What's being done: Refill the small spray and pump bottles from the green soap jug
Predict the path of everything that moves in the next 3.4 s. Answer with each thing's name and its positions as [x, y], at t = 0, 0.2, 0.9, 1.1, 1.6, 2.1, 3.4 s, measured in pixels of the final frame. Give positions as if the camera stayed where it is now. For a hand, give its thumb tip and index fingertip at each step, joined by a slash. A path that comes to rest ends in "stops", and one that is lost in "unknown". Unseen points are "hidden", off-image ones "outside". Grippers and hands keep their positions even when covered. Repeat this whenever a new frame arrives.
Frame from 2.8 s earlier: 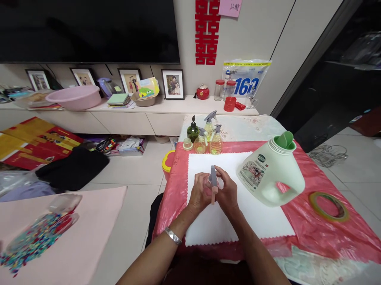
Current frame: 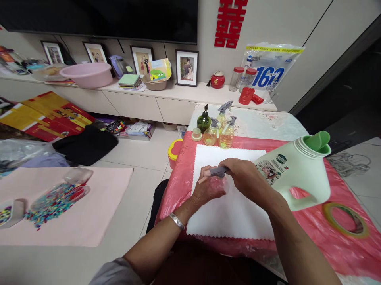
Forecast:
grey and pink trigger spray head: [215, 171] [221, 174] [220, 175] [223, 174] [223, 174] [222, 155] [204, 156]
right hand: [233, 171]/[222, 175] [232, 169]/[220, 175] [219, 176]/[223, 154] [221, 177]/[223, 156] [217, 179]/[219, 157] [222, 162]/[216, 161] [208, 153]/[209, 149]

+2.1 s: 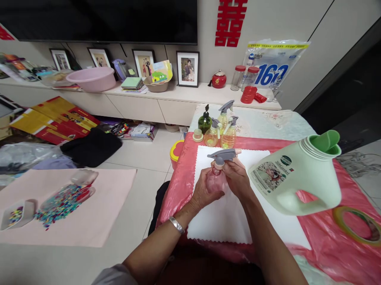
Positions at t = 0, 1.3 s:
grey and pink trigger spray head: [223, 156] [205, 157]
right hand: [223, 164]/[217, 163] [210, 154]/[211, 149]

